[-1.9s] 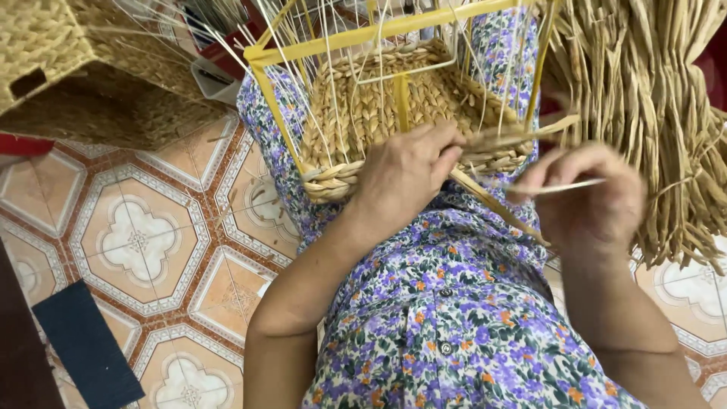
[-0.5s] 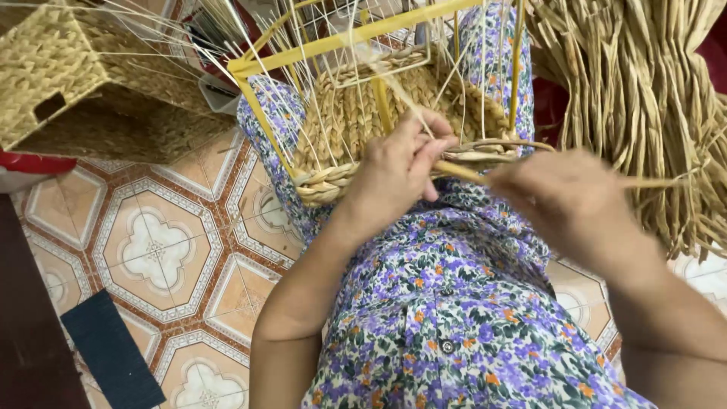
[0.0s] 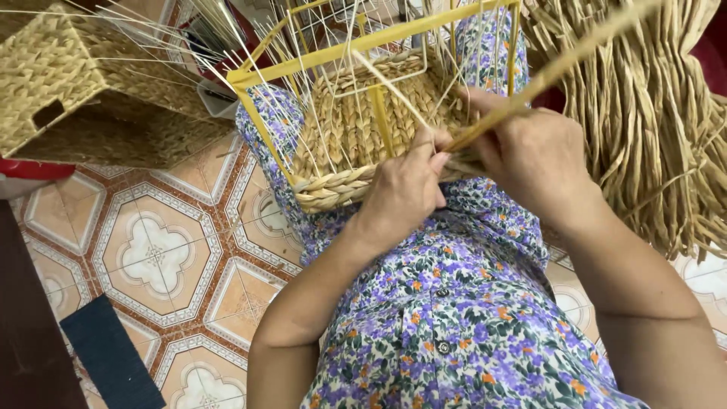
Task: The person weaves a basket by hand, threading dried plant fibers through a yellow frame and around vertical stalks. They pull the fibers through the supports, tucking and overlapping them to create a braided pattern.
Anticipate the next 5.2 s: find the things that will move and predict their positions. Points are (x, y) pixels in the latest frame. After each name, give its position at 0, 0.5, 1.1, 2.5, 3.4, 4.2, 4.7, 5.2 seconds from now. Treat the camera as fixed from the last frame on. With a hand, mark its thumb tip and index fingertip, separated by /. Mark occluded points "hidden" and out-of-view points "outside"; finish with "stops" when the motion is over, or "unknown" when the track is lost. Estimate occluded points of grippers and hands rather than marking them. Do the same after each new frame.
partly woven basket with yellow frame: (384, 114) (387, 114) (391, 114) (393, 112) (419, 106) (407, 113) (403, 118) (398, 110)
dried plant fiber strand: (545, 77) (543, 63) (518, 140) (637, 141) (564, 212) (564, 212) (564, 212) (553, 202)
left hand: (443, 153)/(445, 145) (465, 142)/(461, 142) (439, 133)/(442, 119) (492, 136)/(485, 129) (464, 136)/(471, 99) (405, 155)/(410, 134) (476, 221)/(468, 173) (477, 170)/(477, 153)
right hand: (473, 135)/(473, 108) (522, 140)/(519, 113) (541, 152)/(554, 127) (581, 153)/(554, 155) (648, 66)/(640, 59) unknown

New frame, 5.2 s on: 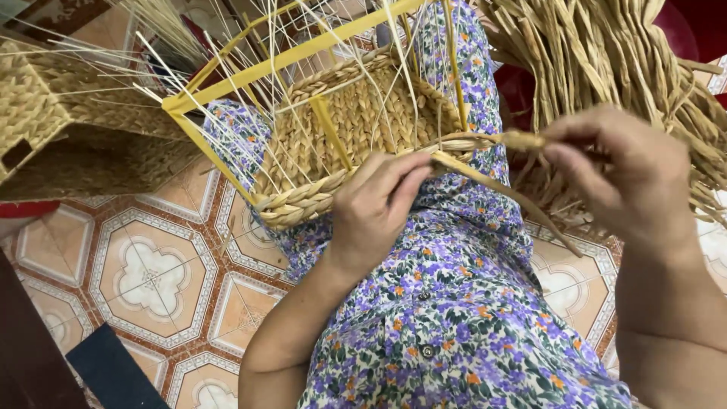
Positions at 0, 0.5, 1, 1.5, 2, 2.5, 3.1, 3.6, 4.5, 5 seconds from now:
dried plant fiber strand: (523, 141) (467, 143) (452, 148) (498, 147) (464, 31) (435, 30) (509, 50) (498, 61) (476, 84) (518, 82)
left hand: (430, 174)/(427, 157) (443, 163)/(436, 153) (443, 152)/(429, 147) (460, 156)/(454, 136) (453, 141)/(438, 137) (455, 131)/(448, 127) (455, 141)/(458, 124) (472, 130)/(471, 118) (444, 115)/(449, 108) (450, 97)/(432, 92)
right hand: (532, 158)/(531, 152) (480, 144)/(487, 130) (445, 159)/(459, 141) (509, 156)/(517, 147) (471, 107)/(461, 100) (441, 80)/(439, 61) (523, 69)/(515, 79) (524, 165)/(528, 117) (468, 114)/(487, 94) (455, 140)/(461, 98)

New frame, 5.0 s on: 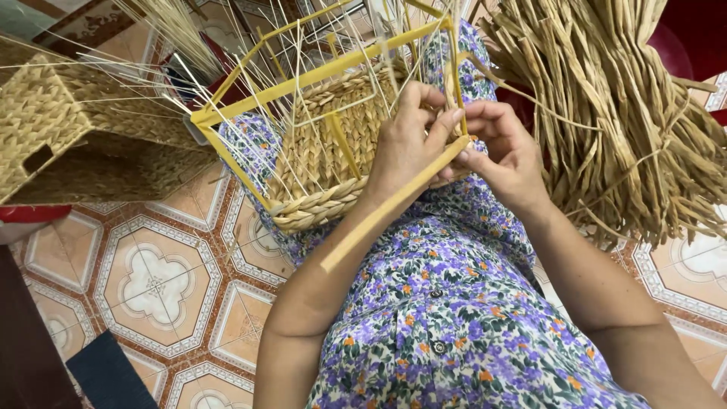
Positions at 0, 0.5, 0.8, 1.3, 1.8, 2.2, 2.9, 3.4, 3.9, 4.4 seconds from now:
dried plant fiber strand: (523, 97) (437, 102) (429, 97) (333, 294) (344, 295) (355, 309) (301, 291) (320, 99) (214, 218) (290, 239)
left hand: (458, 109)/(440, 104) (430, 157)/(419, 128) (390, 205)/(398, 218) (310, 304)/(324, 316) (436, 149)/(449, 132) (427, 167)/(430, 154) (391, 187)/(396, 188) (422, 137)/(428, 111) (399, 191)/(392, 148) (391, 186)/(386, 158)
right hand: (461, 150)/(467, 110) (464, 145)/(471, 114) (460, 153)/(472, 120) (457, 145)/(448, 123) (462, 136)/(455, 121) (448, 141)/(438, 130) (436, 164)/(427, 139) (448, 137)/(443, 125) (424, 145)/(419, 138) (426, 139)/(432, 132)

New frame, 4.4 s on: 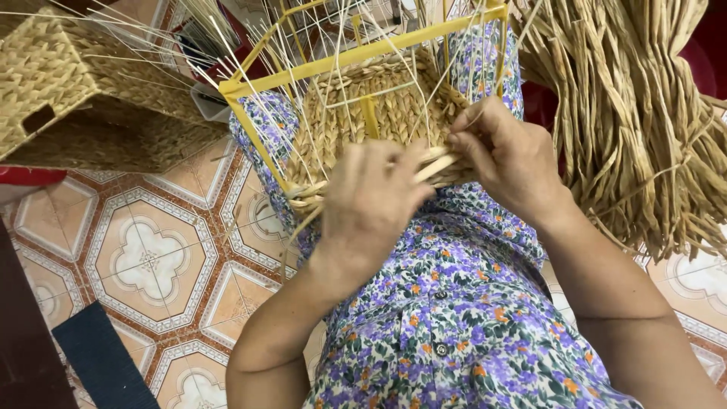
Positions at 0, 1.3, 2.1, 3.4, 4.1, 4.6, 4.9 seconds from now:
dried plant fiber strand: (307, 222) hidden hidden (208, 215) (240, 224) (210, 231) (276, 221)
left hand: (415, 177)/(415, 147) (417, 167)/(419, 148) (415, 193)/(397, 142) (339, 138)/(368, 134) (388, 197)/(375, 150) (369, 190)/(344, 174) (385, 187)/(378, 173)
right hand: (454, 132)/(461, 126) (429, 140)/(427, 132) (438, 123)/(447, 109) (413, 133)/(408, 129) (410, 139)/(412, 125) (391, 155)/(390, 140) (398, 141)/(406, 119)

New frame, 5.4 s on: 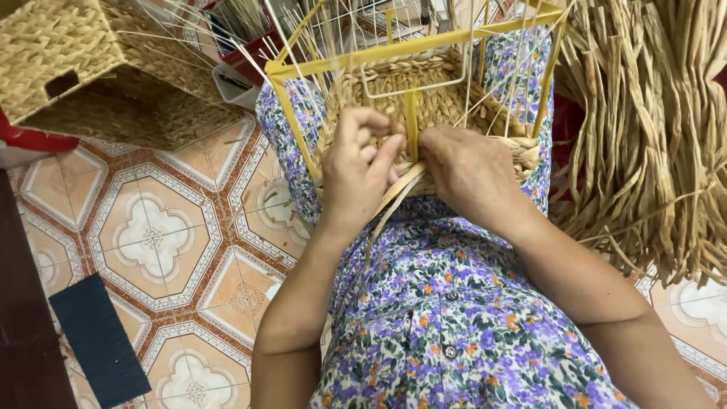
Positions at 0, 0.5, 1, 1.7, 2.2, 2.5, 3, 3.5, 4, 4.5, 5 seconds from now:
dried plant fiber strand: (386, 204) (388, 199) (388, 199) (388, 199) (388, 199) (363, 244) (390, 207) (386, 226) (406, 185) hidden hidden
dried plant fiber strand: hidden hidden (654, 67) (413, 217) (129, 275) (201, 260) (297, 206) (302, 203) (293, 197) (324, 169) (266, 92)
left hand: (398, 139)/(381, 124) (299, 173)/(282, 154) (278, 179)/(273, 172) (338, 221)/(351, 217) outside (319, 212)/(326, 182) (400, 159)/(394, 151) (406, 148)/(397, 145) (439, 212)/(400, 139) (321, 176)/(317, 164) (391, 131)/(393, 123)
right hand: (426, 151)/(428, 151) (643, 69)/(633, 64) (665, 94)/(664, 97) (504, 226)/(485, 216) (484, 208)/(468, 192) (407, 208)/(387, 176) (424, 151)/(431, 134) (431, 145)/(436, 132) (431, 141)/(435, 128) (393, 167)/(389, 141) (421, 147)/(423, 136)

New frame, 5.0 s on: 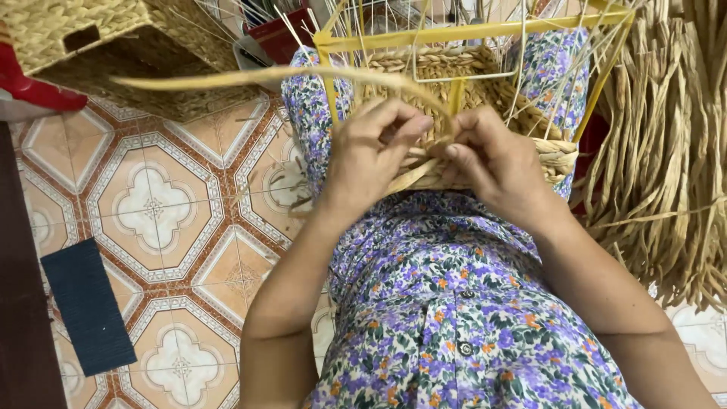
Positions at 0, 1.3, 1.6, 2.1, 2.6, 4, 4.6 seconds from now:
dried plant fiber strand: (295, 73) (284, 191) (255, 144) (314, 69) (203, 213) (226, 154) (243, 145)
left hand: (418, 128)/(422, 119) (388, 164)/(389, 161) (408, 174)/(403, 152) (382, 128)/(394, 137) (356, 220)/(367, 159) (384, 181)/(377, 168) (379, 177)/(369, 143)
right hand: (448, 147)/(452, 136) (417, 161)/(408, 130) (408, 156)/(408, 148) (425, 141)/(426, 130) (412, 135)/(412, 136) (389, 148)/(396, 140) (377, 145)/(384, 147)

